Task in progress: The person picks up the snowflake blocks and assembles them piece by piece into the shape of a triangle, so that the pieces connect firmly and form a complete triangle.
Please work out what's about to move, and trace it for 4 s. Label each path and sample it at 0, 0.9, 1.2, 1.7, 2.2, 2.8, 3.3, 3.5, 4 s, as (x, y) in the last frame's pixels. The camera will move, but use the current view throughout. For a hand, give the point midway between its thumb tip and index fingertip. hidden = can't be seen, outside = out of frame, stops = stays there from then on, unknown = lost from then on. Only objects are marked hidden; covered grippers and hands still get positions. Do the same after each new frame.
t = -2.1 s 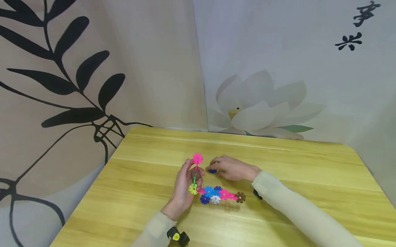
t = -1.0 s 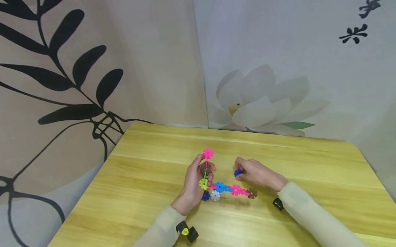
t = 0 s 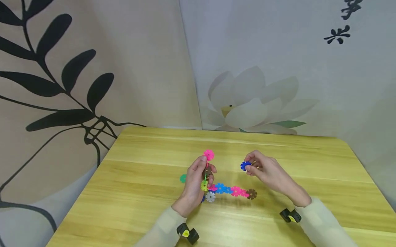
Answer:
multicolored snowflake block chain: (220, 188) (224, 193) (224, 195) (226, 195) (226, 196) (226, 197) (227, 196) (227, 196) (223, 188)
dark blue snowflake block: (246, 165) (238, 162) (233, 163) (230, 163) (229, 165) (229, 166) (226, 169) (224, 169) (217, 160)
left hand: (204, 160) (214, 160) (216, 161) (218, 162) (218, 164) (220, 165) (217, 162) (216, 165) (210, 158)
right hand: (242, 166) (236, 163) (232, 164) (229, 166) (228, 170) (227, 170) (224, 172) (222, 173) (229, 171)

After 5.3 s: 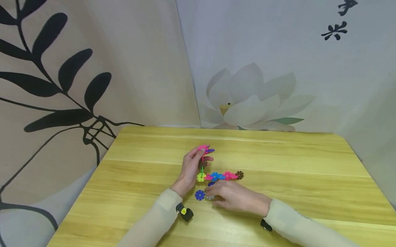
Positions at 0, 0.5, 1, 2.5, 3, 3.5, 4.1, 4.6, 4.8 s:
multicolored snowflake block chain: (215, 177) (216, 177) (218, 179) (225, 192) (226, 192) (225, 193) (225, 195) (223, 187) (221, 182)
dark blue snowflake block: (210, 151) (212, 152) (214, 153) (223, 167) (224, 169) (223, 168) (219, 170) (215, 162) (213, 156)
white snowflake block: (209, 197) (214, 205) (220, 208) (233, 168) (231, 170) (230, 169) (228, 172) (224, 163) (222, 157)
left hand: (203, 147) (204, 148) (207, 150) (217, 163) (218, 165) (218, 165) (221, 169) (218, 162) (216, 155)
right hand: (205, 201) (209, 206) (214, 208) (230, 167) (227, 169) (227, 169) (227, 169) (230, 164) (230, 165)

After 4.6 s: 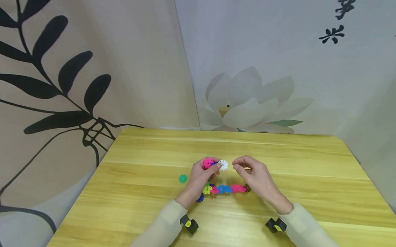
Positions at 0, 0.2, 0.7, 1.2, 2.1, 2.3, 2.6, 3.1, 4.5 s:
multicolored snowflake block chain: (222, 189) (221, 184) (215, 176) (215, 177) (218, 181) (218, 182) (220, 183) (224, 184) (227, 186)
white snowflake block: (223, 165) (221, 159) (216, 153) (217, 154) (220, 159) (222, 160) (224, 162) (226, 163) (228, 167)
dark blue snowflake block: (213, 188) (213, 188) (213, 188) (218, 199) (228, 199) (230, 191) (233, 180) (239, 171) (238, 168)
left hand: (217, 163) (215, 157) (210, 151) (211, 152) (214, 157) (215, 158) (217, 160) (220, 162) (222, 166)
right hand: (230, 165) (229, 166) (212, 193) (213, 198) (222, 199) (223, 191) (226, 180) (235, 170) (235, 165)

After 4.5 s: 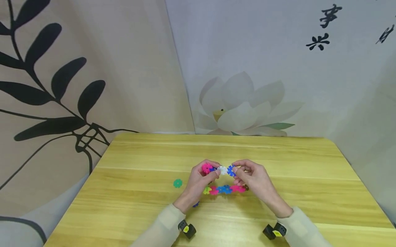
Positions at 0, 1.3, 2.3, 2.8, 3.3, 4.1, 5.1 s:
multicolored snowflake block chain: (222, 189) (224, 190) (214, 185) (210, 183) (209, 183) (211, 184) (213, 186)
dark blue snowflake block: (213, 169) (212, 171) (202, 162) hidden hidden hidden hidden
white snowflake block: (222, 170) (222, 170) (211, 164) (207, 161) (206, 160) (207, 161) (210, 164)
dark blue snowflake block: (231, 171) (228, 171) (219, 163) (214, 161) (213, 160) (215, 161) (218, 164)
dark blue snowflake block: (196, 204) (196, 204) (196, 204) (196, 204) (196, 204) (206, 209) (217, 208)
left hand: (216, 169) (218, 171) (205, 162) (201, 160) (200, 159) (202, 160) (205, 163)
right hand: (229, 168) (226, 169) (232, 171) (219, 191) (200, 209) (202, 210) (212, 208)

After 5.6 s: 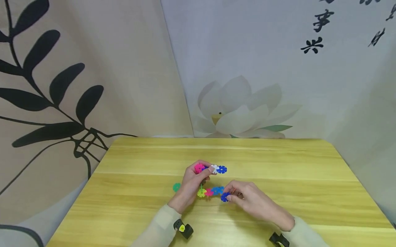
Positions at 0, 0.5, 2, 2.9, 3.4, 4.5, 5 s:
multicolored snowflake block chain: (215, 191) (216, 193) (218, 196) (220, 196) (220, 197) (203, 177) (195, 171)
white snowflake block: (214, 169) (214, 171) (215, 173) (216, 173) (215, 171) (195, 152) (186, 148)
dark blue snowflake block: (222, 169) (222, 171) (223, 175) (224, 174) (222, 171) (201, 152) (192, 147)
dark blue snowflake block: (226, 197) (230, 186) (232, 175) (231, 174) (229, 171) (208, 151) (198, 146)
left hand: (209, 168) (208, 169) (212, 174) (212, 173) (209, 169) (189, 152) (179, 147)
right hand: (221, 197) (227, 186) (227, 174) (227, 172) (227, 168) (212, 179) (192, 194)

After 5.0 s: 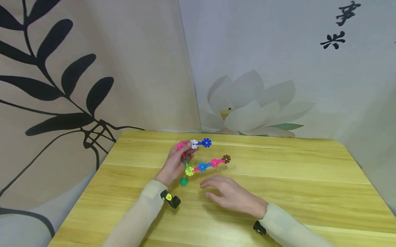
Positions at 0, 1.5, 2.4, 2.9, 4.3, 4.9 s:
multicolored snowflake block chain: (202, 167) (202, 170) (210, 177) (212, 181) (219, 194) (220, 196)
white snowflake block: (194, 144) (193, 147) (201, 153) (204, 157) (212, 167) (212, 169)
dark blue snowflake block: (200, 143) (199, 145) (207, 152) (210, 156) (219, 167) (218, 169)
dark blue snowflake block: (207, 143) (205, 145) (214, 152) (217, 156) (226, 167) (226, 169)
green snowflake block: (184, 182) (204, 198) (219, 197) (229, 182) (239, 166) (236, 169)
left hand: (187, 143) (186, 145) (195, 152) (196, 155) (206, 165) (205, 167)
right hand: (199, 190) (200, 198) (216, 198) (225, 183) (236, 168) (233, 171)

